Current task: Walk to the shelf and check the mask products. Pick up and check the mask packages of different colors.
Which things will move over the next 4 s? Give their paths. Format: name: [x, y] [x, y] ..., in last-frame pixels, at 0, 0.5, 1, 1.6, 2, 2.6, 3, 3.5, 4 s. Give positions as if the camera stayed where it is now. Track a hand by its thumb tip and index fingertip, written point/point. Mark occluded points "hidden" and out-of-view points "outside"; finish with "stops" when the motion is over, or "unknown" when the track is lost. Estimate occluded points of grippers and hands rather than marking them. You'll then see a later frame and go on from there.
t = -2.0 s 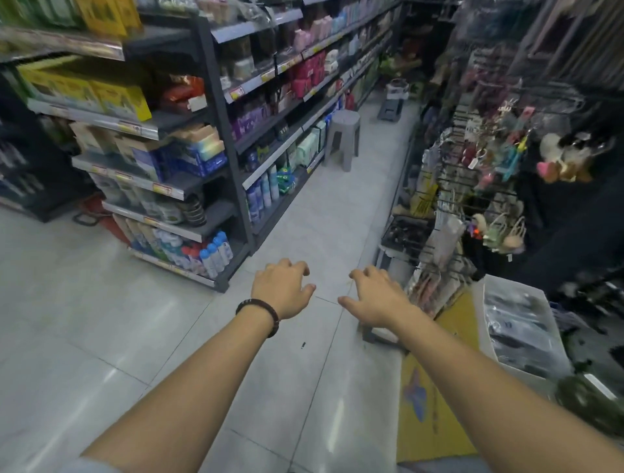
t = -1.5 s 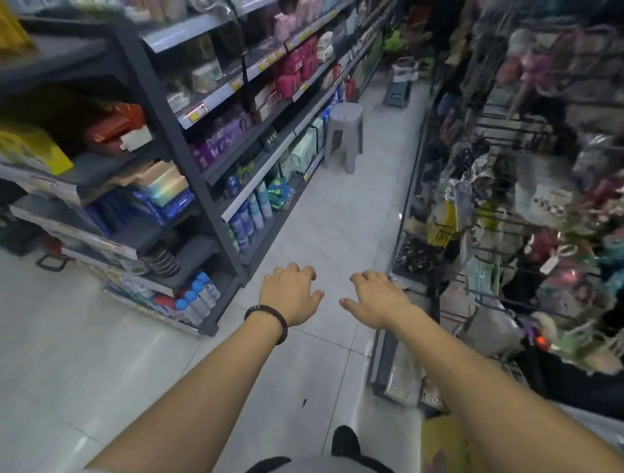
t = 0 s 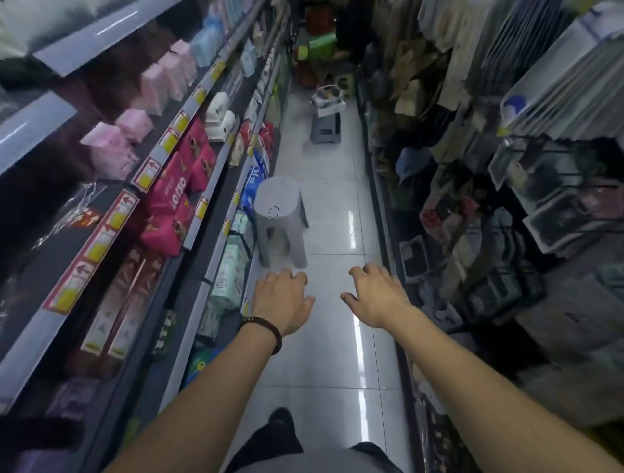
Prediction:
white package with dark gray mask and bunched ear loops: [548, 73] [548, 73] [548, 73] [548, 73] [548, 73] [548, 69] [545, 63] [521, 59] [486, 79]
left hand: [313, 290]/[302, 278] [343, 172]/[341, 168] [400, 122]/[398, 119] [463, 96]/[465, 95] [501, 60]/[510, 56] [527, 52]/[541, 45] [527, 49]/[541, 45] [519, 37]/[523, 33] [489, 65]/[495, 61]
right hand: [344, 287]/[356, 269] [363, 178]/[378, 170] [403, 130]/[419, 123] [461, 92]/[482, 88] [513, 76]/[540, 66] [539, 75]/[576, 69] [544, 66]/[567, 63] [556, 46]/[559, 44] [535, 51]/[538, 52]

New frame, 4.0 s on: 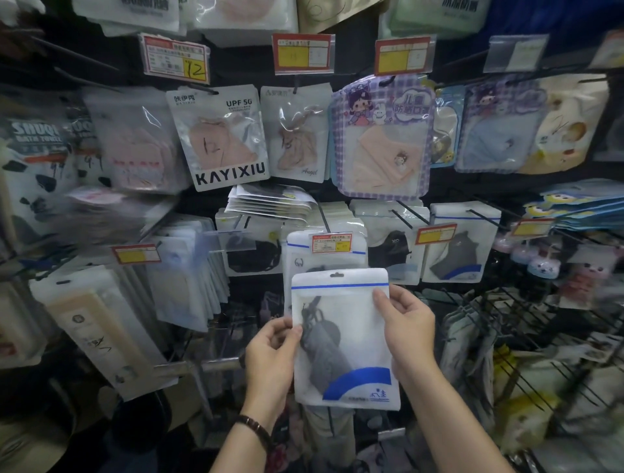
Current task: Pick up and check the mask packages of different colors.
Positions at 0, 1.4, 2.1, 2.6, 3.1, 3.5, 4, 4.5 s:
white package with dark gray mask and bunched ear loops: [343, 338] [504, 296] [498, 277] [474, 262] [478, 252] stops
white package with gray mask and panda logo: [325, 263] [325, 263] [325, 263] [325, 263] [325, 263] [325, 263] [325, 263] [325, 282]
left hand: [298, 327]/[296, 319] [472, 263]/[465, 260] [465, 249]/[463, 244] [450, 237]/[445, 236] [443, 241]/[436, 237] [439, 290]/[445, 290] [306, 292]/[283, 277] [297, 289]/[284, 274]
right hand: [379, 291]/[376, 289] [547, 255]/[537, 259] [536, 236]/[536, 229] [503, 233]/[502, 225] [506, 237]/[509, 232] [441, 281]/[441, 274] [357, 290]/[368, 271] [351, 287]/[363, 272]

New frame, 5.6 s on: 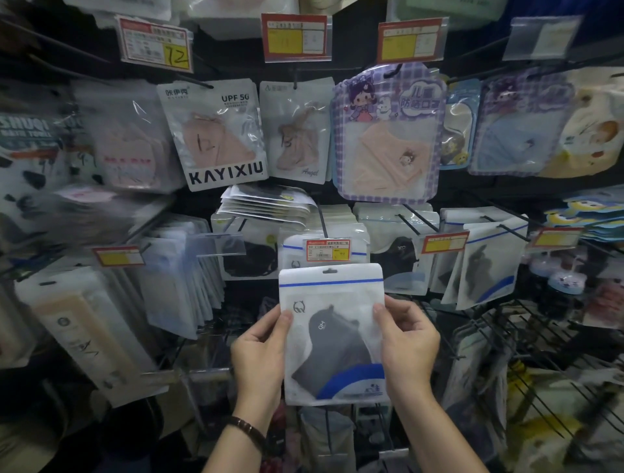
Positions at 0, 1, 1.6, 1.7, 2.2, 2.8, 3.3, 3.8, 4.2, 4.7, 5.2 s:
white package with gray mask and panda logo: [333, 334] [510, 333] [534, 291] [532, 291] [524, 295] [507, 280] [507, 272] [500, 271] stops
white package with pink mask and panda logo: hidden [327, 287] [327, 287] [327, 287] [327, 287] [327, 287] [327, 287] [327, 287] [324, 286] [323, 292] [326, 303]
left hand: [292, 312]/[288, 305] [467, 300]/[460, 292] [492, 271]/[482, 262] [491, 268]/[483, 260] [486, 269]/[479, 260] [472, 262]/[467, 257] [468, 269]/[466, 264] [371, 317]/[376, 316] [310, 306]/[282, 281] [286, 293]/[282, 283] [278, 293]/[278, 287]
right hand: [381, 305]/[382, 301] [570, 304]/[570, 299] [588, 270]/[593, 259] [582, 269]/[584, 258] [555, 280]/[568, 263] [528, 274]/[545, 251] [511, 297]/[520, 279] [400, 311]/[404, 290] [350, 303]/[356, 281] [358, 291]/[359, 282] [363, 286]/[356, 285]

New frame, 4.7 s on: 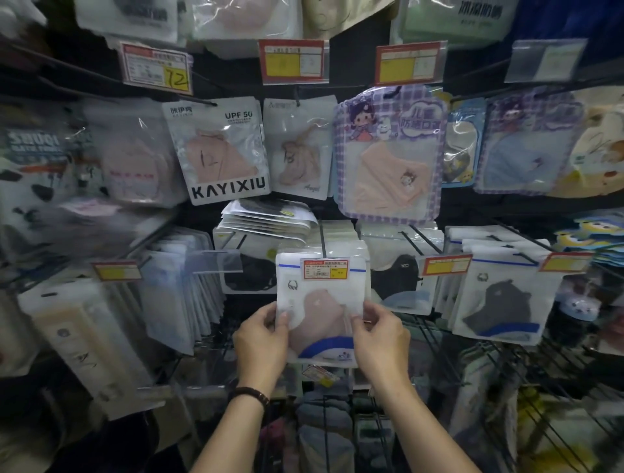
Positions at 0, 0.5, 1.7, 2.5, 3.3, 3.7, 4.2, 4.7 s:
white package with pink mask and panda logo: [321, 310] [323, 323] [476, 367] [531, 319] [519, 319] [503, 302] [509, 297] [509, 297]
left hand: [283, 311]/[279, 299] [274, 310]/[275, 305] [434, 349]/[430, 331] [498, 309]/[488, 291] [491, 306]/[483, 290] [480, 297]/[469, 286] [440, 319]/[450, 320] [286, 316]/[275, 294]
right hand: [357, 311]/[358, 301] [361, 306]/[354, 304] [546, 361]/[555, 340] [602, 311]/[608, 292] [582, 308]/[582, 288] [538, 308]/[561, 284] [470, 331]/[469, 318] [358, 304]/[373, 279]

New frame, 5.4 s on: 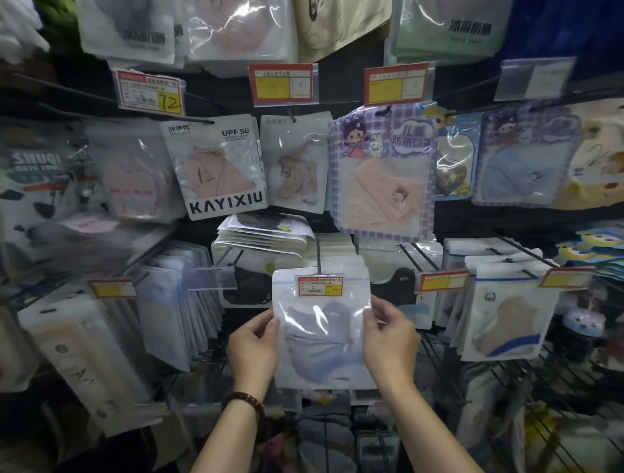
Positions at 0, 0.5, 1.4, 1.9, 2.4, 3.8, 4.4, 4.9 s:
clear package with light blue mask: [323, 329] [333, 352] [443, 348] [450, 342] [439, 314] [419, 297] stops
clear package with light blue mask and blue arc: hidden hidden [321, 307] [321, 307] [321, 307] [319, 311] [319, 330] [330, 350]
left hand: [274, 319]/[271, 308] [275, 349]/[272, 342] [375, 334]/[374, 326] [375, 327]/[372, 320] [375, 307]/[371, 300] [288, 320]/[274, 297] [269, 317]/[268, 308] [275, 347]/[271, 335]
right hand: [370, 307]/[371, 295] [386, 332]/[389, 321] [490, 332]/[498, 320] [485, 320]/[491, 308] [445, 308]/[458, 287] [337, 314]/[364, 294] [367, 317]/[369, 305] [382, 337]/[386, 326]

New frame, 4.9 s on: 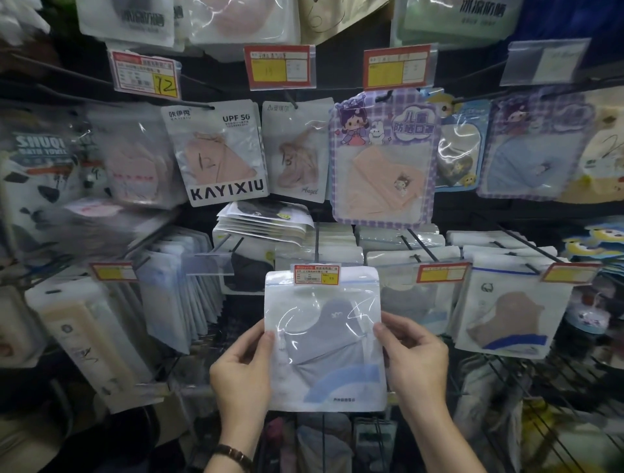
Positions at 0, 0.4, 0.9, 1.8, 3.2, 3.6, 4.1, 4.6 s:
clear package with light blue mask and blue arc: [325, 339] [375, 347] [433, 341] [429, 331] [412, 299] stops
clear package with black mask and blue arc: hidden [314, 299] [314, 299] [314, 299] [314, 299] [317, 298] [315, 306] [317, 322]
left hand: [271, 335]/[267, 322] [325, 340]/[319, 328] [375, 331]/[369, 318] [377, 321]/[370, 304] [314, 313]/[308, 304] [300, 311]/[276, 286] [278, 296]/[271, 288] [269, 307]/[268, 302]
right hand: [378, 328]/[382, 318] [429, 342]/[436, 330] [490, 336]/[501, 323] [481, 321]/[489, 306] [369, 318]/[375, 300] [335, 297]/[365, 279] [344, 299]/[364, 287] [361, 305]/[364, 297]

